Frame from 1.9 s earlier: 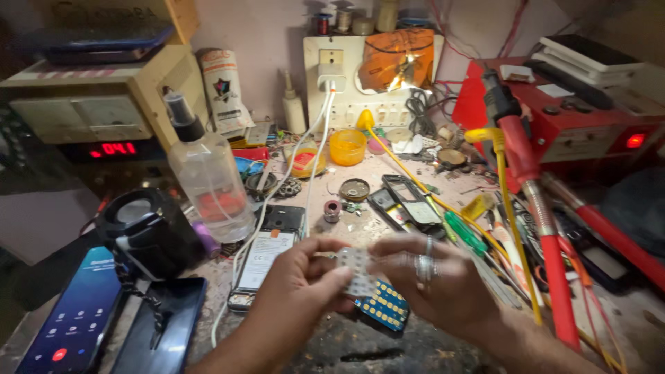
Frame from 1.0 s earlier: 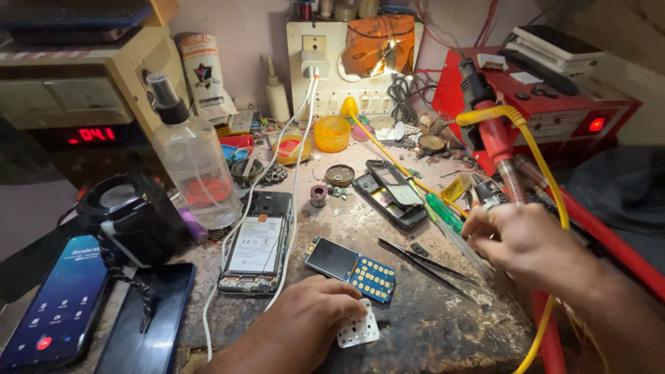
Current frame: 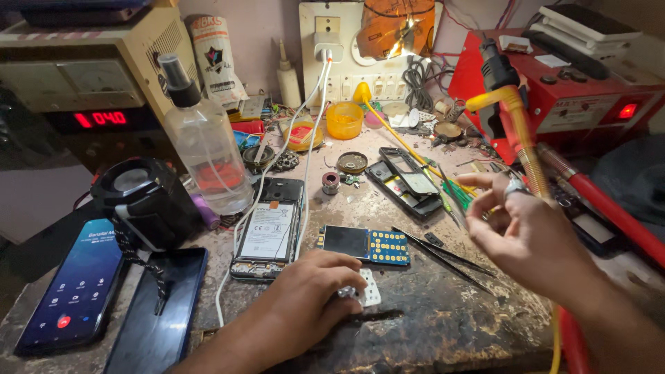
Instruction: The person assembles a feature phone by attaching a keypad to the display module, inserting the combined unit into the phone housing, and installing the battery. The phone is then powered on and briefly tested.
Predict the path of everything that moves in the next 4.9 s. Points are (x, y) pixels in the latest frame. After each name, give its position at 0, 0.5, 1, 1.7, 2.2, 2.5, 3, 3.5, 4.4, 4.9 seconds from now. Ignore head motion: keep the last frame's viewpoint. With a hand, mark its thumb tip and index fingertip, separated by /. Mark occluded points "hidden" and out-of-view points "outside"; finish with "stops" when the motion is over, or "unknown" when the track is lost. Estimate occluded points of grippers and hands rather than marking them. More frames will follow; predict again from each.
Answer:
white keypad dome sheet: (361, 289) (375, 299) (397, 298) (421, 300) stops
flat metal scalpel: (453, 196) (450, 273) (469, 250) (492, 273) (491, 284) stops
left hand: (359, 309)/(361, 290) (362, 313)/(372, 310) (394, 306)/(395, 302) (421, 304)/(424, 267) (422, 307)/(428, 265) (421, 308)/(424, 264) stops
right hand: (460, 228)/(454, 210) (427, 282)/(420, 283) (452, 266)/(443, 257) (476, 291)/(467, 288) (463, 295)/(462, 291) (464, 296)/(461, 294) (465, 294)/(463, 294) (461, 298)/(460, 290) stops

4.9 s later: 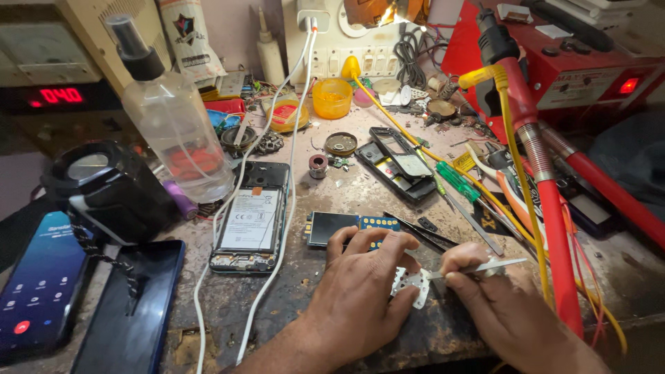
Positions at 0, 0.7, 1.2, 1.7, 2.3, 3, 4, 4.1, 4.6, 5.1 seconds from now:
flat metal scalpel: (478, 268) (478, 271) (479, 270) (478, 282) (478, 286) (475, 289) (451, 234) stops
right hand: (452, 279)/(452, 272) (454, 279)/(452, 275) (454, 279)/(453, 276) (451, 292)/(448, 284) (452, 296)/(449, 289) (447, 301)/(445, 295) (433, 247)/(441, 236) (431, 246)/(445, 236) (434, 247)/(447, 244) (435, 246)/(446, 246)

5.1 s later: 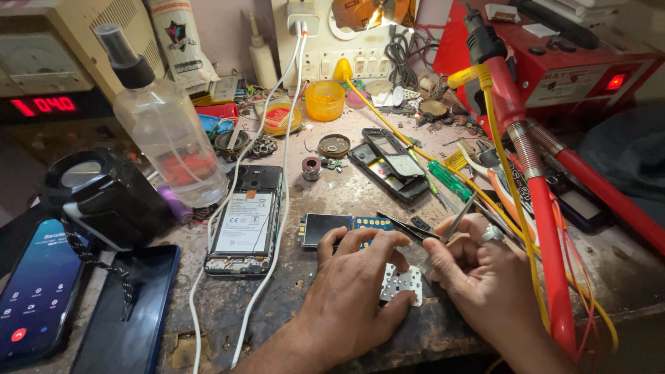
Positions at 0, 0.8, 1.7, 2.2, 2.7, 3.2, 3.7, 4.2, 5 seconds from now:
flat metal scalpel: (450, 231) (443, 227) (432, 224) (434, 224) (435, 224) (435, 224) (440, 229) (476, 220) (488, 252)
left hand: (407, 299)/(407, 239) (405, 295)/(403, 234) (406, 297)/(403, 237) (408, 295)/(404, 236) (406, 296)/(403, 238) (405, 295)/(403, 237) (406, 296)/(400, 237) (388, 275)/(405, 238) (389, 300)/(382, 287)
right hand: (431, 245)/(442, 245) (427, 238)/(433, 238) (421, 245)/(429, 239) (422, 246)/(429, 242) (422, 246)/(426, 242) (421, 245)/(427, 240) (424, 241)/(433, 241) (454, 229)/(457, 230) (446, 254)/(451, 246)

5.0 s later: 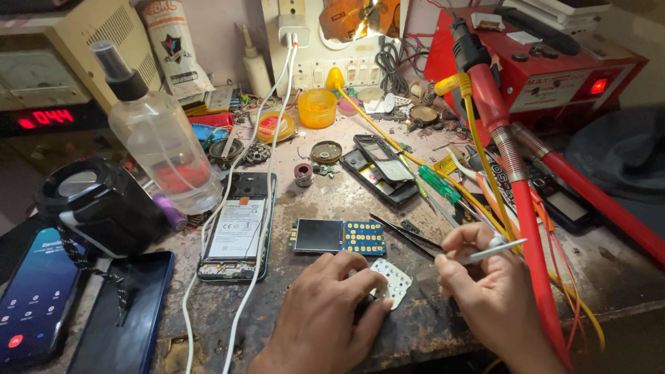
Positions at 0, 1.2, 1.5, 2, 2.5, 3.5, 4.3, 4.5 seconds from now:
white keypad dome sheet: (389, 283) (381, 278) (384, 259) (367, 255) (364, 258) (387, 257) (390, 266) (394, 266)
flat metal scalpel: (482, 255) (432, 275) (449, 252) (443, 261) (415, 270) (424, 270) stops
left hand: (385, 305)/(377, 291) (376, 287)/(357, 247) (358, 257)/(360, 238) (352, 258)/(357, 253) (348, 261)/(341, 228) (361, 285)/(371, 256) (367, 283)/(371, 272) (369, 283)/(373, 273)
right hand: (441, 258)/(446, 249) (401, 274)/(413, 283) (405, 253)/(423, 253) (411, 261)/(402, 244) (406, 253)/(403, 242) (413, 271)/(407, 254) (410, 283)/(412, 269) (411, 284)/(414, 270)

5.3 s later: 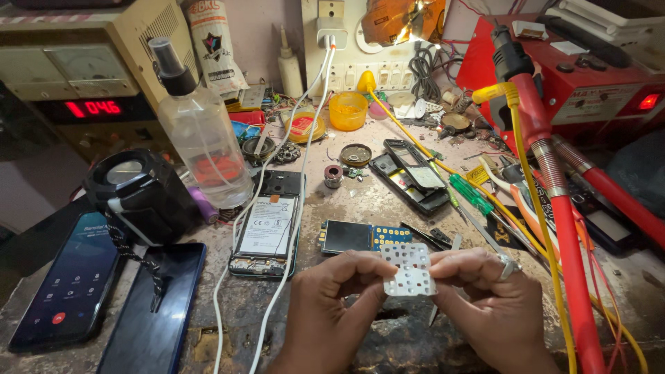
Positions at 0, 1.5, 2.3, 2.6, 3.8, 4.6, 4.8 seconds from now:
white keypad dome sheet: (407, 269) (386, 253) (351, 227) (390, 237) (400, 239) (404, 208) (395, 170)
blue phone circuit board with display: (367, 239) (367, 239) (367, 239) (367, 239) (373, 244) (387, 195) (377, 148)
black tweezers: (426, 238) (426, 238) (449, 226) hidden hidden (460, 230) (460, 230)
left hand: (381, 285)/(388, 272) (368, 258)/(352, 246) (336, 242)/(319, 224) (371, 248)/(360, 227) (376, 274)/(379, 200) (378, 223)/(367, 151) (351, 176)/(331, 156)
right hand: (435, 288)/(438, 272) (435, 273)/(449, 252) (449, 234)/(450, 224) (436, 222)/(412, 227) (418, 228)/(412, 217) (419, 200)/(405, 202) (411, 170)/(409, 167)

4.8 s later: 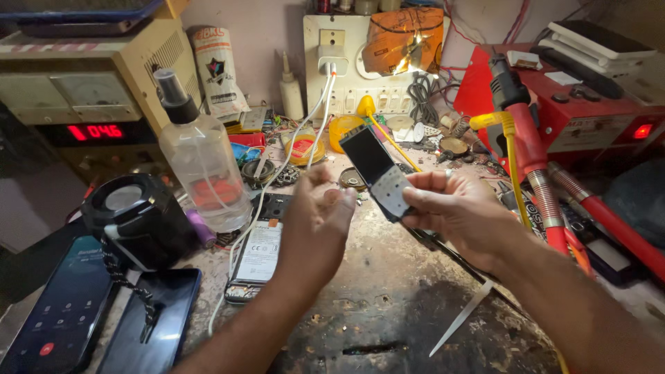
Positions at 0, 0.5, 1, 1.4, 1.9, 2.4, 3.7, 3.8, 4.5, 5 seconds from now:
white keypad dome sheet: (394, 191) (395, 222) (400, 217) (400, 216) (392, 218) stops
blue phone circuit board with display: (376, 170) (384, 192) (385, 187) stops
left hand: (350, 197)/(330, 176) (385, 223)/(387, 211) (385, 222)/(383, 203) (387, 222)/(387, 199) (381, 219)/(383, 200) stops
right hand: (410, 191)/(407, 187) (407, 211)/(408, 202) (419, 207)/(422, 201) (417, 207)/(422, 201) (409, 221)/(410, 211) (410, 221)/(403, 207) (408, 223)/(403, 205) (405, 224)/(403, 206) (409, 220)/(428, 205) (411, 215)/(412, 201)

